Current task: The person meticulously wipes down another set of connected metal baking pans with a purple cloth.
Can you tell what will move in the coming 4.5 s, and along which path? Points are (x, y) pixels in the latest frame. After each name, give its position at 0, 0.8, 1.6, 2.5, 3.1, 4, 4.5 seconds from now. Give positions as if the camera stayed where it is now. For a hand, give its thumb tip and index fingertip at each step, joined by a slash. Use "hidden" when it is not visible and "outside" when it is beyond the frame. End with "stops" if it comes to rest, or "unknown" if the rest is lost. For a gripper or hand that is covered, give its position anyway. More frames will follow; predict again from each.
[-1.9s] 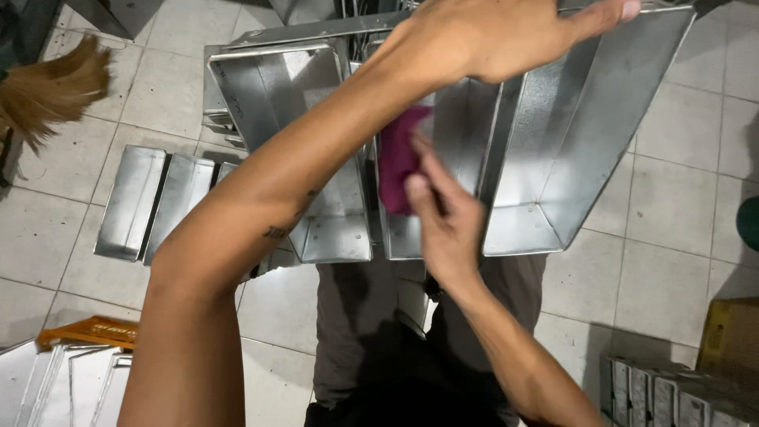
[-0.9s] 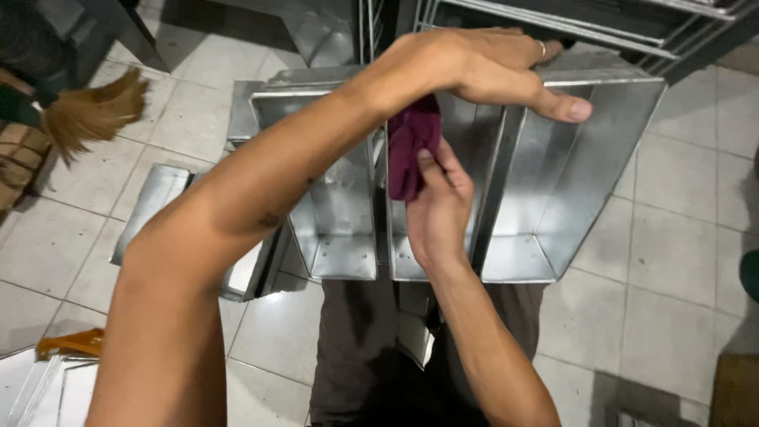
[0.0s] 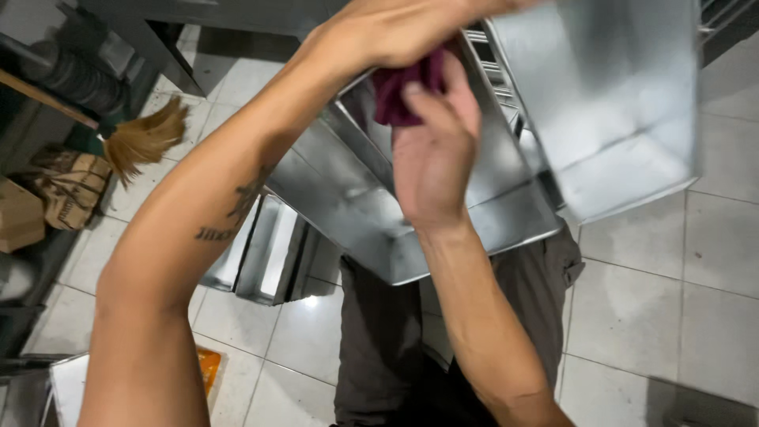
set of three connected metal baking pans: (492, 119) (437, 129) (416, 153) (423, 163) (430, 158) (435, 150) (427, 146)
purple cloth: (403, 89) (317, 164) (343, 191) (335, 202) (344, 199) (356, 180) (340, 177)
left hand: (518, 8)/(507, 0) (260, 110)/(275, 95) (281, 125)/(248, 80) (295, 123)/(264, 77) (307, 121)/(276, 72) (309, 112)/(278, 72) (301, 114)/(270, 72)
right hand: (408, 92)/(419, 49) (323, 174)/(343, 183) (370, 202)/(341, 186) (367, 209)/(356, 212) (356, 199)/(353, 197) (356, 157)/(351, 163) (354, 193)/(366, 199)

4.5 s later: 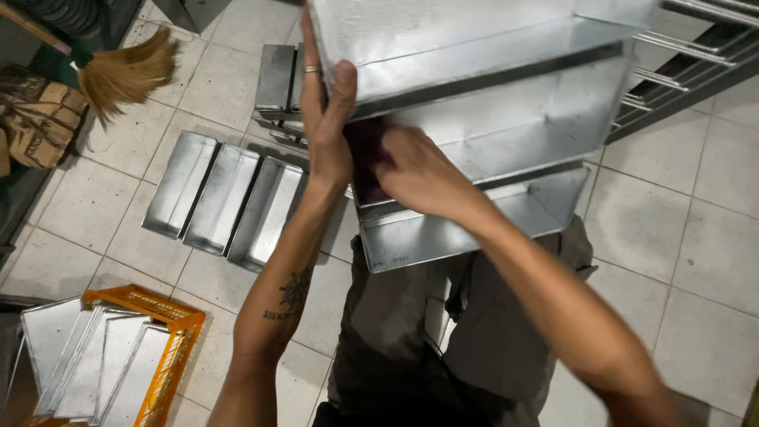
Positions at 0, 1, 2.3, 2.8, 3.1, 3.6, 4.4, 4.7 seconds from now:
set of three connected metal baking pans: (486, 133) (490, 138) (492, 144) (493, 141) (478, 145) (472, 144) (465, 139) (463, 142)
purple cloth: (370, 154) (390, 163) (386, 184) (395, 173) (486, 143) (528, 121) (512, 98) (511, 99)
left hand: (344, 76)/(304, 15) (379, 88)/(327, 28) (372, 107)/(324, 28) (370, 105)/(331, 25) (361, 107)/(320, 26) (369, 86)/(321, 10) (370, 115)/(303, 39) (369, 116)/(300, 44)
right hand: (384, 174)/(396, 182) (393, 141)/(379, 131) (391, 198)/(407, 209) (406, 188)/(394, 197) (496, 161)/(507, 162) (585, 136)/(569, 147) (507, 101)/(508, 102) (506, 104)/(494, 98)

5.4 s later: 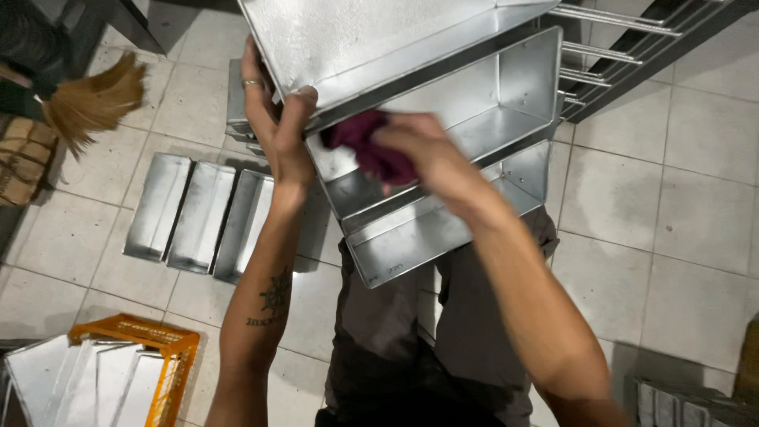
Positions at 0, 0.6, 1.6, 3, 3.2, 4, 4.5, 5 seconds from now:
set of three connected metal baking pans: (427, 125) (435, 122) (412, 87) (326, 95) (296, 96) (285, 113) (281, 112) (273, 112)
purple cloth: (371, 145) (448, 95) hidden (369, 85) (296, 126) (265, 155) (218, 188) (298, 129)
left hand: (308, 100)/(252, 40) (329, 110)/(258, 42) (332, 229)/(312, 203) (200, 94)/(79, 15) (186, 107)/(51, 27) (129, 108)/(39, 54) (121, 94)/(69, 57) (123, 88)/(95, 35)
right hand: (374, 142)/(354, 156) (489, 81)/(469, 74) (466, 71)/(438, 42) (423, 97)/(398, 85) (326, 163)/(321, 161) (274, 196)/(275, 160) (233, 226)/(236, 200) (301, 155)/(299, 132)

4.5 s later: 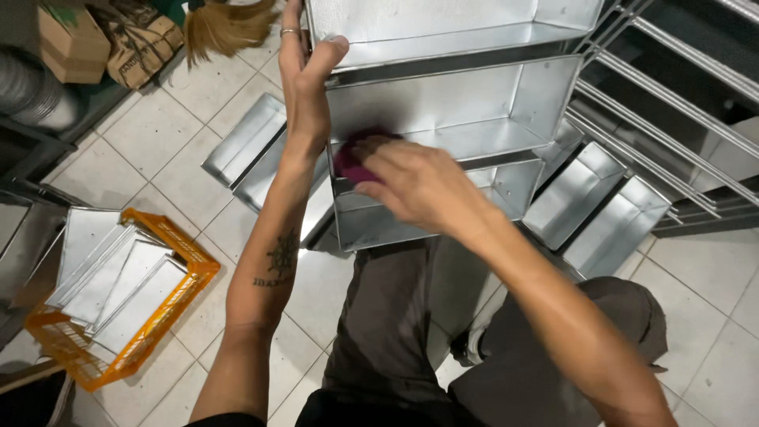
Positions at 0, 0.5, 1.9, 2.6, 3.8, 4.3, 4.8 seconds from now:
set of three connected metal baking pans: (445, 116) (441, 113) (468, 125) (488, 122) (489, 132) (491, 126) (492, 123)
purple cloth: (361, 157) (446, 135) (445, 218) (390, 229) (505, 195) (456, 183) (409, 212)
left hand: (338, 47)/outside (342, 43)/outside (364, 52)/(351, 52) (389, 51)/(373, 55) (425, 15)/(397, 22) unknown
right hand: (358, 195)/(367, 173) (441, 160)/(440, 138) (455, 240)/(452, 229) (399, 201)/(395, 194) (518, 204)/(518, 181) (462, 220)/(447, 207) (417, 252)/(405, 229)

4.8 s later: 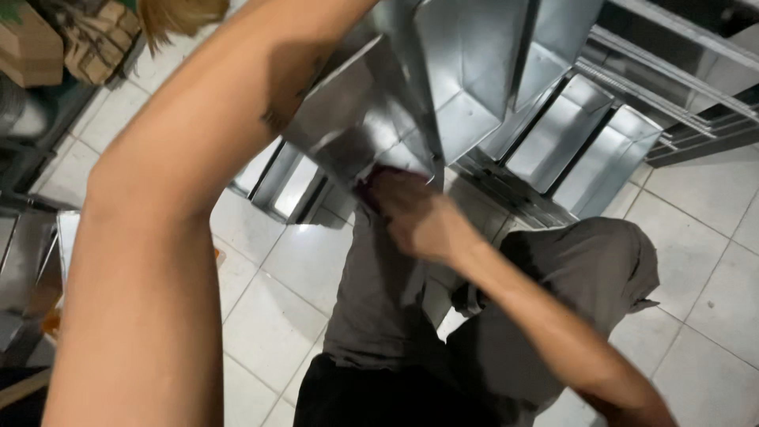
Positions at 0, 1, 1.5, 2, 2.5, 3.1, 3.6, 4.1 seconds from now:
set of three connected metal baking pans: (457, 77) (465, 74) (420, 99) (513, 96) (502, 148) (461, 131) (472, 145) (471, 144)
purple cloth: (377, 183) (368, 175) (441, 232) (646, 249) (689, 141) (575, 46) (500, 76) (489, 97)
left hand: outside/(275, 6) (287, 65)/(270, 76) unknown
right hand: (390, 223)/(376, 200) (364, 221)/(363, 190) (391, 275)/(411, 280) (591, 263)/(599, 256) (630, 178)/(573, 164) (593, 70)/(594, 30) (502, 125)/(496, 89) (491, 149)/(483, 114)

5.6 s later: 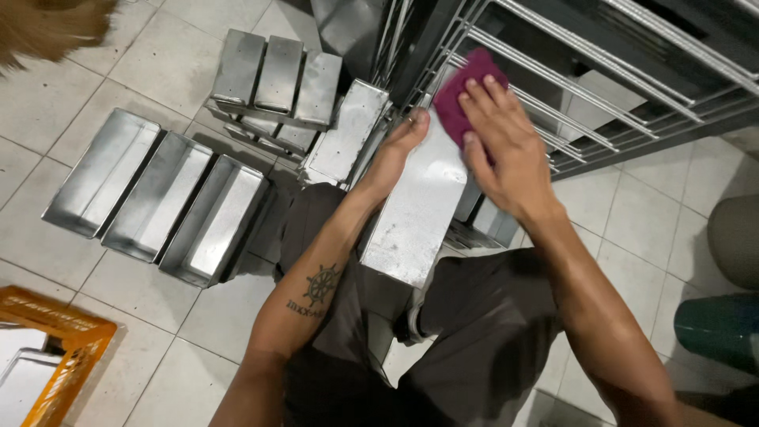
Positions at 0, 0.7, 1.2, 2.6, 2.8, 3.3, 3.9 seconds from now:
set of three connected metal baking pans: (425, 184) (423, 183) (422, 193) (405, 204) (407, 208) (433, 192) (441, 152)
purple cloth: (467, 95) (406, 222) (486, 146) (456, 210) (476, 175) (487, 194) (484, 216)
left hand: (426, 123)/(440, 128) (421, 133)/(422, 110) (444, 150)/(434, 117) (407, 146)/(400, 117) (413, 184)/(395, 135) (375, 164)/(379, 210) (401, 141)/(397, 115)
right hand: (468, 140)/(464, 103) (410, 268)/(396, 245) (475, 179)/(480, 173) (481, 168)/(440, 170) (504, 146)/(472, 140) (468, 201)/(477, 213) (454, 244)/(467, 236)

